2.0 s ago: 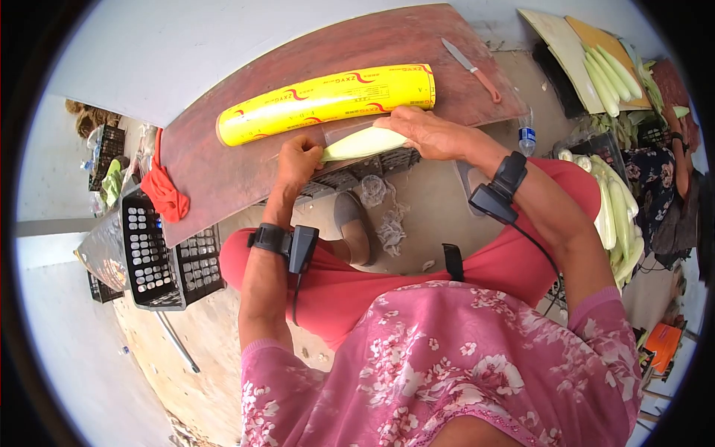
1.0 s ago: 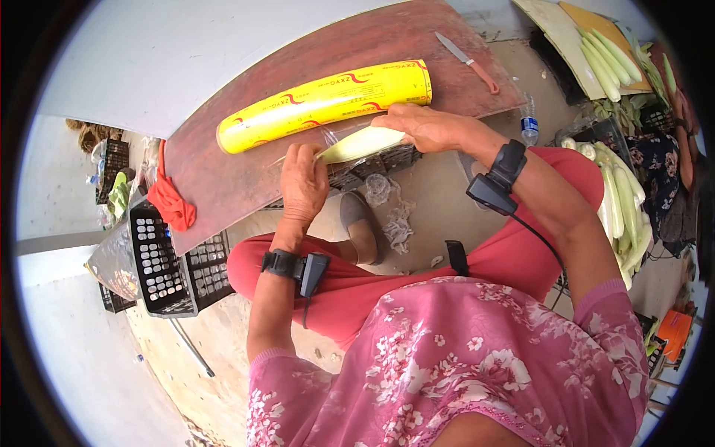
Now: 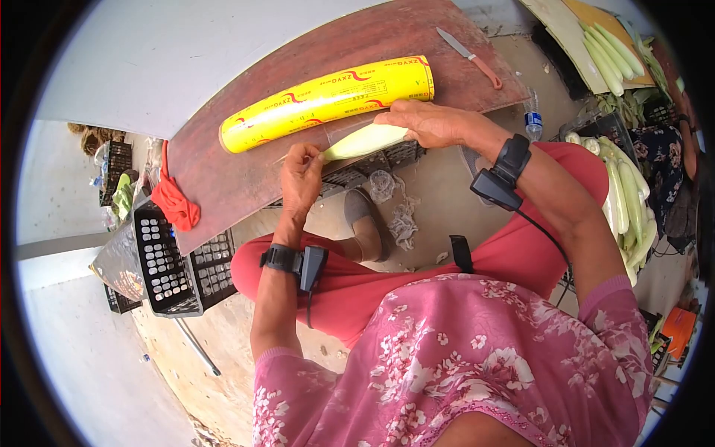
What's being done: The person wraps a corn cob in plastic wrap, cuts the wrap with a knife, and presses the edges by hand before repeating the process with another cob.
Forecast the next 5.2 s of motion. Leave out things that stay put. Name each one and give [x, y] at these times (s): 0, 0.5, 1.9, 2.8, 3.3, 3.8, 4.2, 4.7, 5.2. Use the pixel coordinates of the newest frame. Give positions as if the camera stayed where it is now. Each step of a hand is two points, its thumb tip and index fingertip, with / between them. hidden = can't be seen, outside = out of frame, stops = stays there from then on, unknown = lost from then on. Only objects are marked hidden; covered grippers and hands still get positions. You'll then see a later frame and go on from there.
left hand: [320, 156]/[316, 155] [326, 150]/[323, 150] [329, 163]/[325, 155] [330, 161]/[323, 154] [331, 161]/[326, 157] [331, 161]/[326, 151] [328, 168]/[321, 161] [339, 173]/[335, 164] [323, 161]/[319, 159]

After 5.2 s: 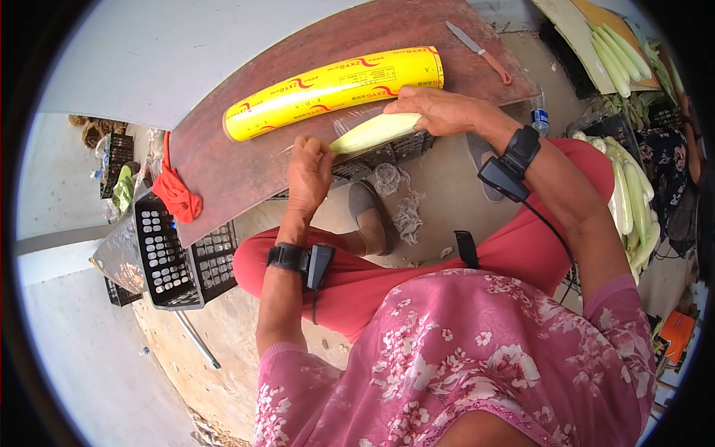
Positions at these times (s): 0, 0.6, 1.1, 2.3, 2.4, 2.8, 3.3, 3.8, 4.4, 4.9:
left hand: [330, 152]/[325, 150] [341, 167]/[341, 146] [336, 158]/[334, 153] [332, 143]/[331, 147] [333, 143]/[331, 146] [333, 140]/[331, 143] [334, 132]/[329, 135] [306, 128]/[299, 127] [345, 148]/[335, 139] [340, 143]/[332, 146]
right hand: [419, 127]/[387, 112] [419, 125]/[388, 112] [419, 125]/[388, 112] [414, 122]/[394, 108] [413, 125]/[395, 108] [400, 139]/[396, 115] [400, 124]/[393, 114] [398, 123]/[394, 115] [399, 127]/[393, 114] [401, 131]/[395, 114]

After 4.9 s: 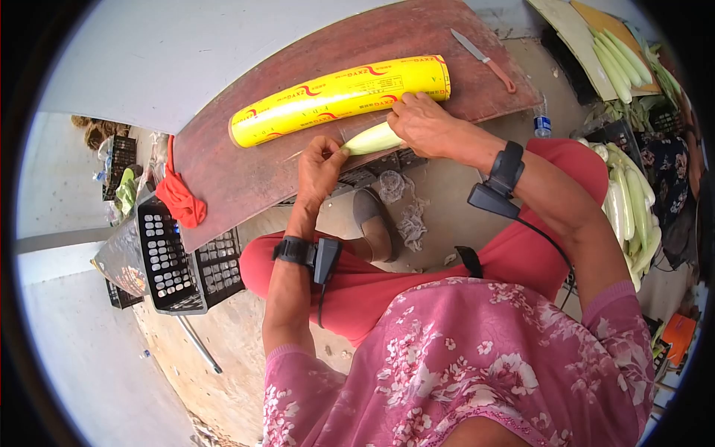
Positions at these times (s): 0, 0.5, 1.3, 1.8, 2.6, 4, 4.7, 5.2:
pale green corn cob: [382, 135] [379, 135] [379, 133] [380, 133] [381, 132] [394, 127] stops
left hand: [347, 151]/[339, 154] [346, 146]/[339, 148] [342, 140]/[338, 136] [334, 136]/[340, 131] [363, 151]/[352, 133] [382, 150]/[358, 130] [383, 149]/[359, 128] [380, 145]/[361, 125]
right hand: [407, 140]/[402, 123] [404, 125]/[361, 131] [404, 132]/[368, 138] [402, 132]/[369, 138] [402, 131]/[366, 133] [436, 154]/[433, 146] [437, 143]/[430, 139] [440, 129]/[428, 114]

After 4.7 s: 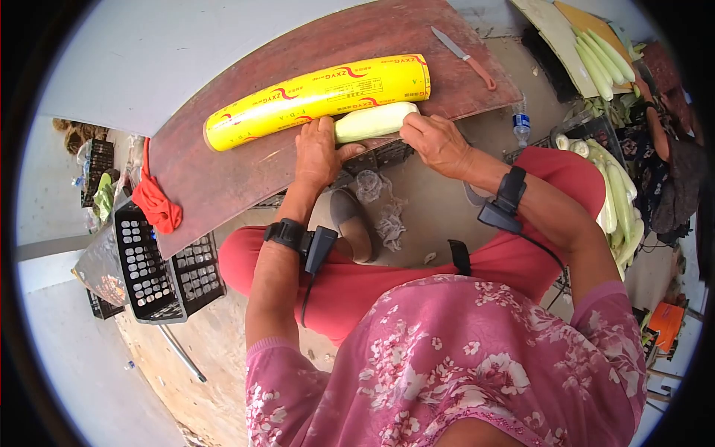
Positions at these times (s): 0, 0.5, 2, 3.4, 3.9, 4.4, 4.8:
left hand: [360, 148]/[335, 127] [358, 144]/[338, 123] [352, 152]/[341, 129] [336, 122]/[334, 121] [331, 117]/[330, 118] [329, 115]/[321, 119] [325, 116]/[304, 118]
right hand: [415, 141]/[409, 137] [419, 127]/[406, 111] [410, 112]/[407, 103] [403, 102]/[398, 95] [410, 108]/[389, 97] stops

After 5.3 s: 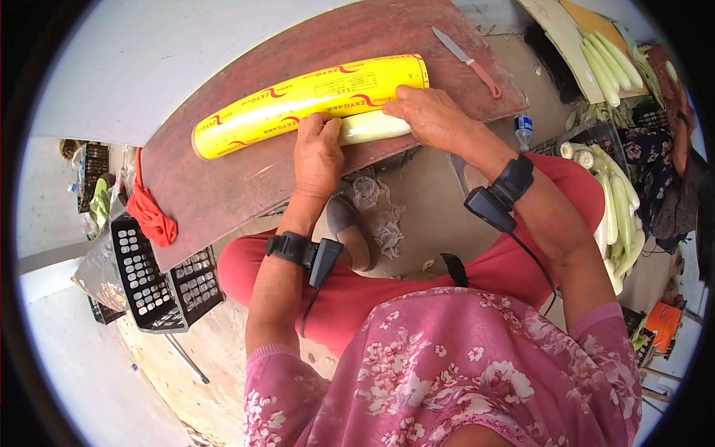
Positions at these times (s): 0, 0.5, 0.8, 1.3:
left hand: [334, 134]/[338, 120] [376, 148]/[363, 115] [375, 141]/[363, 113] [374, 139]/[362, 109]

